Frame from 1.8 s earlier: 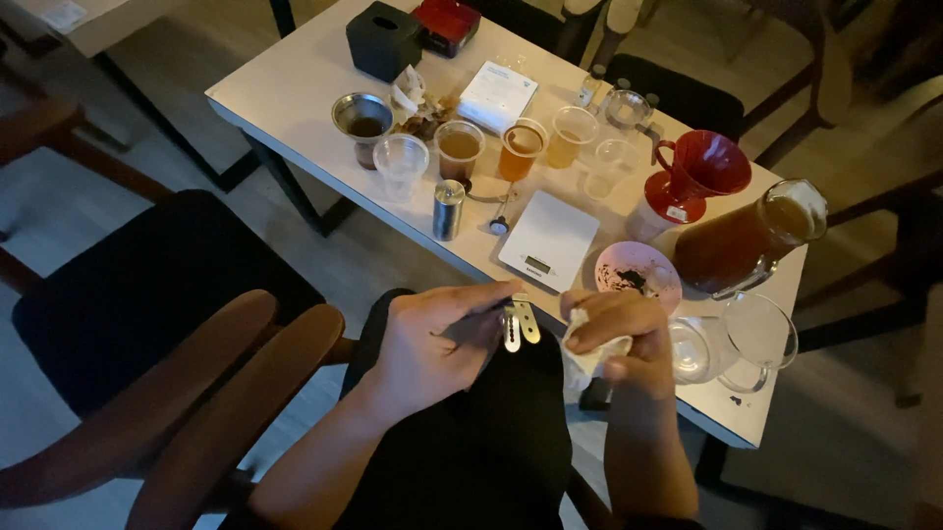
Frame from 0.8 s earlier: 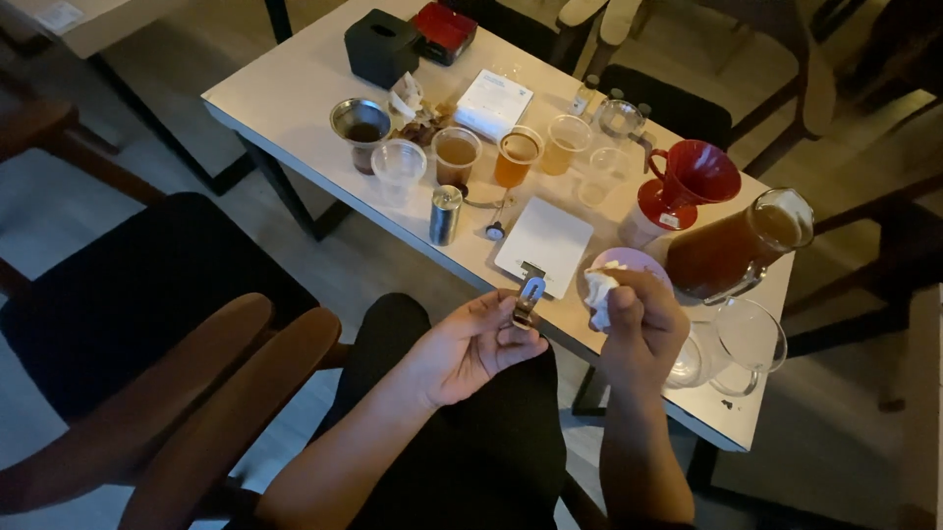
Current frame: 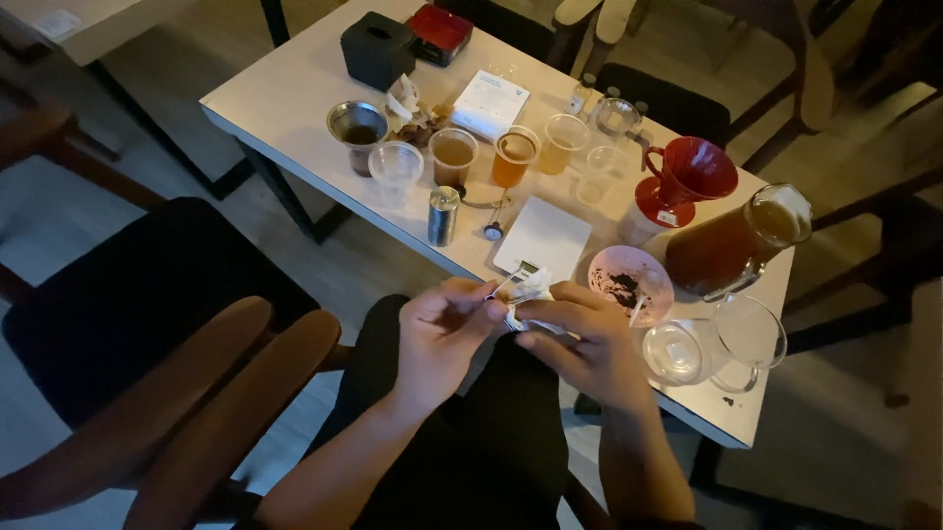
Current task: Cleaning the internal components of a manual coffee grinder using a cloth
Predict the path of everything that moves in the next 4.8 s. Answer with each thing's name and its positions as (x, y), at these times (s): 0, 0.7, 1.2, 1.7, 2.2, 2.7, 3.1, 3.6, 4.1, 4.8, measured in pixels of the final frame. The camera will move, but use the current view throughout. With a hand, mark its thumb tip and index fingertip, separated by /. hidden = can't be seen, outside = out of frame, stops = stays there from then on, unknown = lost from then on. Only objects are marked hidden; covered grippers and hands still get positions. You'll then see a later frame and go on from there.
small metal clip: (504, 290) (513, 315) (517, 313) (506, 307) (517, 310) (519, 307) (513, 296) (515, 291) (516, 293) (514, 304)
crumpled white tissue: (529, 294) (533, 317) (553, 310) (610, 290) (584, 298) (564, 321) (549, 316) (539, 317) (539, 314) (551, 301)
left hand: (493, 309)/(488, 293) (508, 324)/(502, 313) (505, 324)/(499, 317) (488, 304)/(498, 295) (496, 323)/(493, 293) (491, 321)/(496, 301) (505, 322)/(508, 307) (502, 315)/(506, 298) (505, 324)/(501, 301) (504, 322)/(502, 305)
right hand: (523, 337)/(514, 314) (520, 320)/(529, 292) (529, 309)/(551, 304) (614, 286)/(616, 293) (567, 313)/(591, 298) (550, 323)/(562, 308) (531, 299)/(543, 296) (518, 305)/(532, 305) (518, 308)/(530, 302) (531, 284)/(540, 287)

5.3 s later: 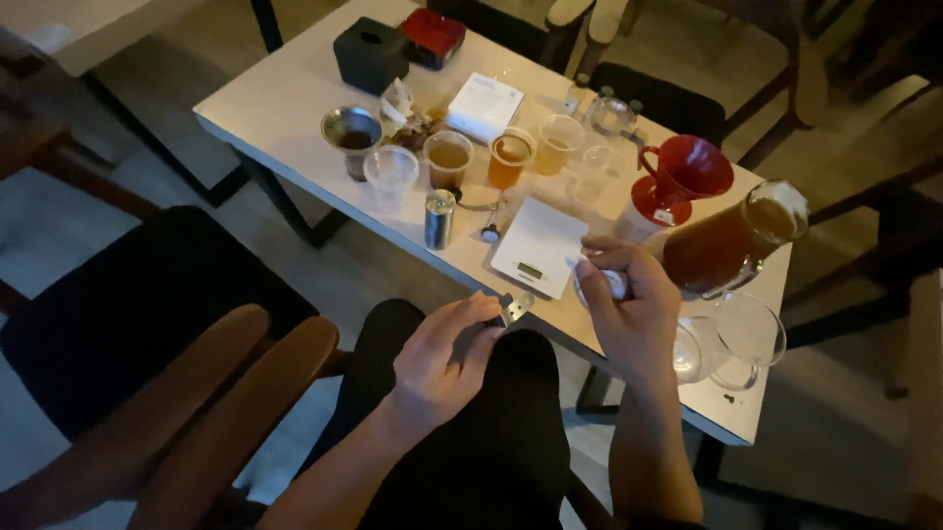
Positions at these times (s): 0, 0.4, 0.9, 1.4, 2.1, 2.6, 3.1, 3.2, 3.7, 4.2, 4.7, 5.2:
small metal clip: (513, 309) (515, 317) (556, 276) (475, 255) stops
crumpled white tissue: (601, 283) (576, 331) hidden hidden hidden hidden (557, 295) (564, 305) (599, 344) (596, 302) (552, 314) (571, 295)
dial probe thermometer: (491, 231) (491, 231) (491, 231) (491, 231) (491, 231) (490, 236) (524, 252) (532, 259) (534, 299) (533, 310) (537, 302) (523, 320)
left hand: (498, 328)/(486, 301) (496, 329)/(483, 291) (455, 292)/(436, 306) (452, 204)/(446, 186) (454, 178)/(437, 189) (438, 207)/(441, 165) (524, 265)/(523, 222) (538, 282)/(538, 236) (533, 325)/(536, 280) (526, 329)/(533, 274) (530, 322)/(526, 243) (506, 309)/(541, 289)
right hand: (582, 261)/(588, 265) (529, 335)/(527, 297) (570, 273)/(569, 266) (488, 253)/(491, 251) (503, 237)/(517, 254) (492, 244)/(490, 232) (524, 270)/(527, 263) (531, 278)/(539, 271) (553, 323)/(573, 312) (601, 333)/(598, 286) (537, 323)/(558, 322) (577, 291)/(587, 312)

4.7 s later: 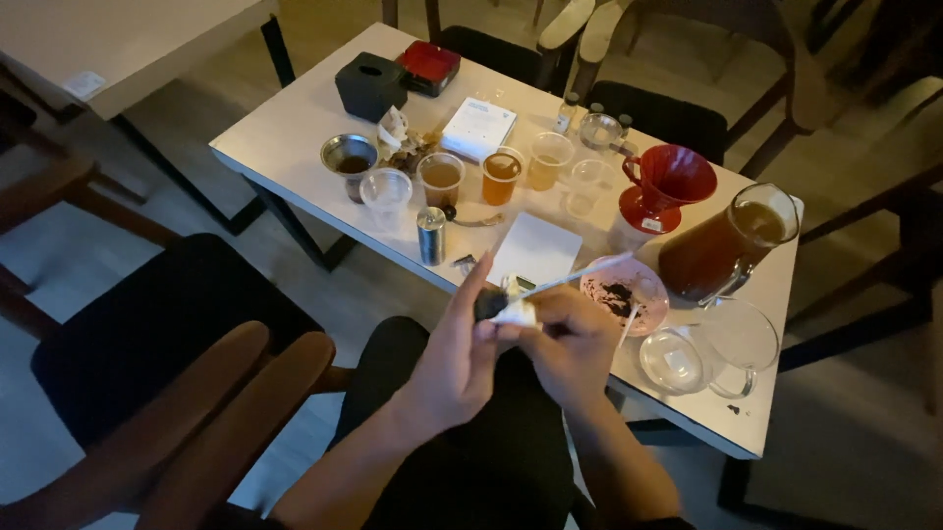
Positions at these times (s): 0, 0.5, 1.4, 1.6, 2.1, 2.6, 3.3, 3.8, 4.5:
crumpled white tissue: (516, 315) (535, 296) (526, 304) (537, 331) (487, 352) (518, 358) (548, 318) (515, 348) (536, 331)
dial probe thermometer: (495, 302) (494, 324) (481, 325) (487, 329) (482, 322) (494, 342) (483, 338) (502, 318) (505, 347)
left hand: (486, 320)/(481, 245) (474, 312)/(512, 293) (467, 291)/(499, 313) (480, 292)/(500, 316) (463, 301)/(481, 310) (477, 319)/(504, 333) (463, 315)/(497, 318) (491, 340)/(495, 298) (499, 358)/(505, 328)
right hand: (502, 324)/(522, 323) (541, 292)/(552, 313) (525, 310)/(525, 298) (541, 330)/(544, 321) (485, 357)/(487, 348) (511, 359)/(510, 349) (555, 321)/(571, 307) (510, 355)/(522, 347) (544, 340)/(549, 322)

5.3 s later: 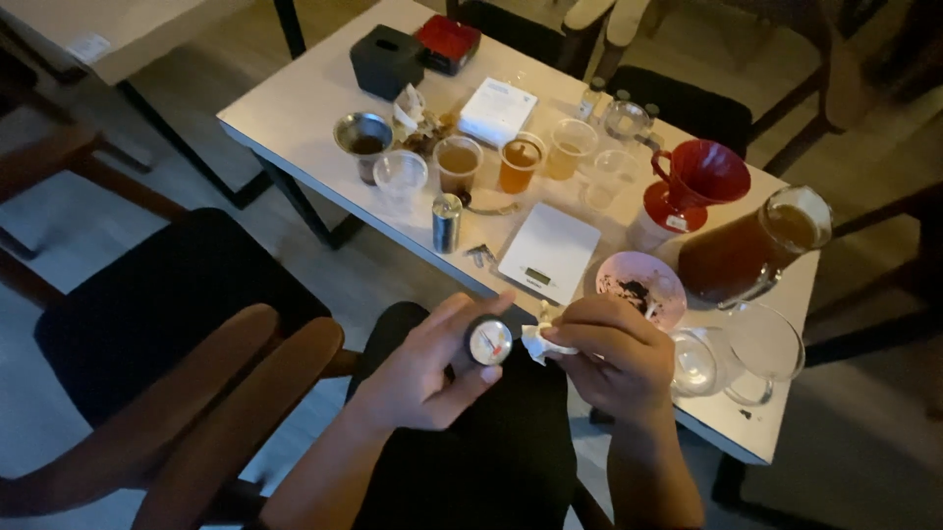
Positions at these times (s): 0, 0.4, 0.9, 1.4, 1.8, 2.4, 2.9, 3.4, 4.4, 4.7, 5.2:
crumpled white tissue: (544, 340) (503, 356) (527, 330) (496, 340) (493, 341) (507, 351) (529, 343) (534, 337) (524, 354) (497, 355) (504, 338)
dial probe thermometer: (489, 342) (497, 337) (496, 338) (494, 320) (501, 323) (502, 326) (511, 328) (513, 345) (495, 340) (507, 333) (499, 339)
left hand: (494, 367)/(503, 298) (502, 356)/(523, 320) (506, 345)/(514, 337) (505, 333)/(525, 313) (506, 345)/(527, 314) (507, 342)/(534, 292) (505, 336)/(538, 292) (522, 353)/(544, 329) (496, 347)/(535, 297) (497, 363)/(533, 294) (504, 359)/(526, 321)
right hand: (545, 341)/(548, 332) (504, 361)/(500, 354) (525, 322)/(532, 318) (496, 342)/(498, 341) (500, 341)/(495, 342) (510, 350)/(511, 353) (534, 344)/(533, 340) (539, 340)/(542, 333) (525, 353)/(525, 348) (502, 355)/(504, 349) (508, 341)/(512, 332)

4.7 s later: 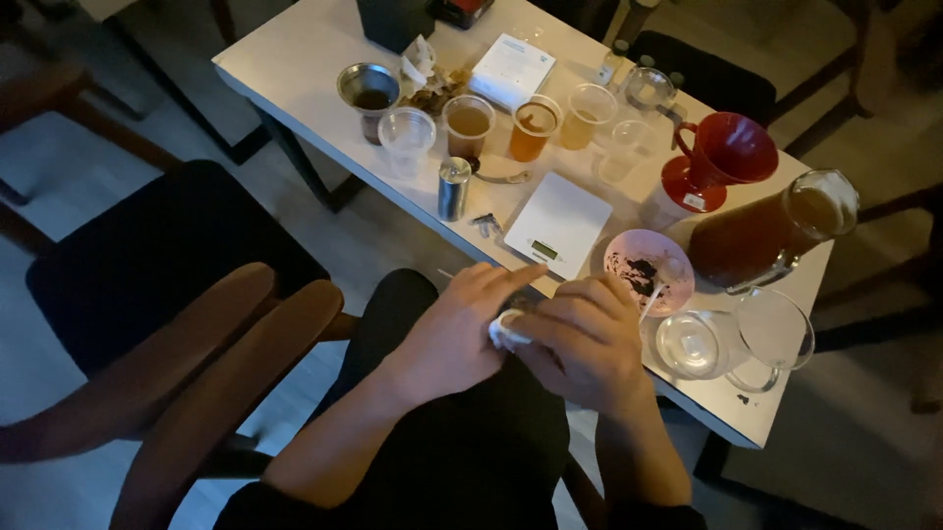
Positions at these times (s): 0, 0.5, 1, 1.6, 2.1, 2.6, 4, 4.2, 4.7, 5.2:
crumpled white tissue: (507, 330) (515, 313) (577, 279) (496, 281) (507, 291) (497, 305) (529, 321) (519, 315) (527, 290) (512, 308)
dial probe thermometer: (517, 308) (508, 313) (468, 244) (477, 253) (480, 261) (465, 271) (443, 207) (442, 217) (478, 259) (500, 263)
left hand: (505, 338)/(548, 268) (512, 334)/(539, 297) (442, 231)/(486, 214) (448, 243)/(494, 226) (493, 284)/(506, 242) (493, 296)/(485, 264) (433, 215)/(462, 187) (446, 222)/(462, 191) (497, 260)/(493, 244) (525, 281)/(517, 250)
right hand: (511, 330)/(514, 324) (519, 316)/(524, 307) (592, 277)/(591, 270) (481, 289)/(489, 265) (496, 288)/(497, 304) (481, 301)/(492, 323) (517, 312)/(527, 353) (507, 308)/(508, 345) (525, 287)/(523, 326) (497, 305)/(511, 341)

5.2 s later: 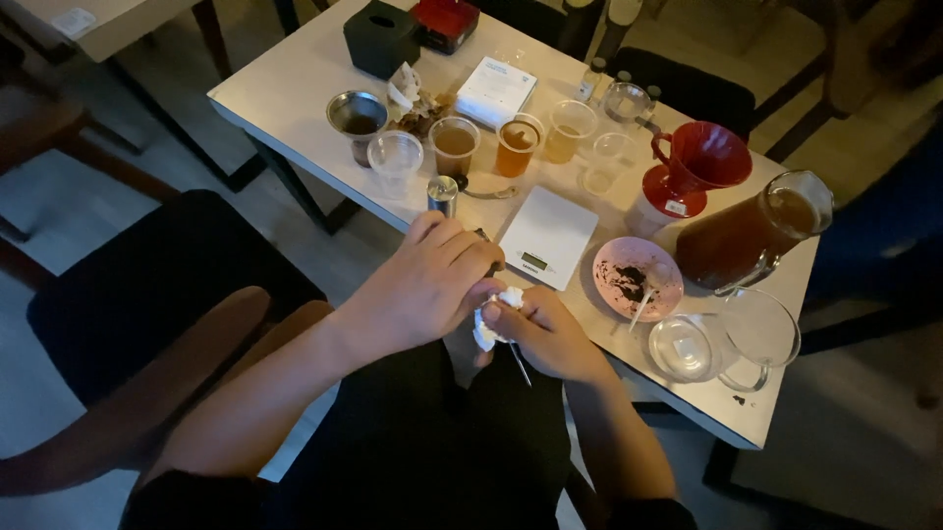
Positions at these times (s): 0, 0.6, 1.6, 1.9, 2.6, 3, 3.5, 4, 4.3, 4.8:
small metal clip: (480, 236) (480, 236) (480, 236) (480, 236) (480, 236) (480, 236) (480, 236) (480, 220) (484, 218) (488, 212)
crumpled white tissue: (497, 317) (496, 350) (473, 345) (524, 328) hidden hidden hidden hidden hidden hidden
dial probe thermometer: (483, 274) (482, 317) (434, 282) (299, 177) (463, 260) (508, 237) (499, 202) stops
left hand: (508, 290)/(499, 261) (492, 337)/(505, 301) (462, 286)/(445, 280) (278, 158)/(310, 162) (470, 256)/(474, 257) (464, 272)/(469, 286) (471, 241)/(461, 240) (487, 224)/(473, 221) (484, 231)/(473, 227) (435, 261)/(466, 265)
right hand: (482, 315)/(497, 349) (493, 326)/(481, 376) (458, 342)/(461, 384) (515, 316)/(493, 337) (514, 259)/(511, 253) (544, 220)/(543, 210) (514, 190)/(512, 185) (516, 188)/(515, 181) (511, 194)/(517, 183) (513, 202)/(534, 185)

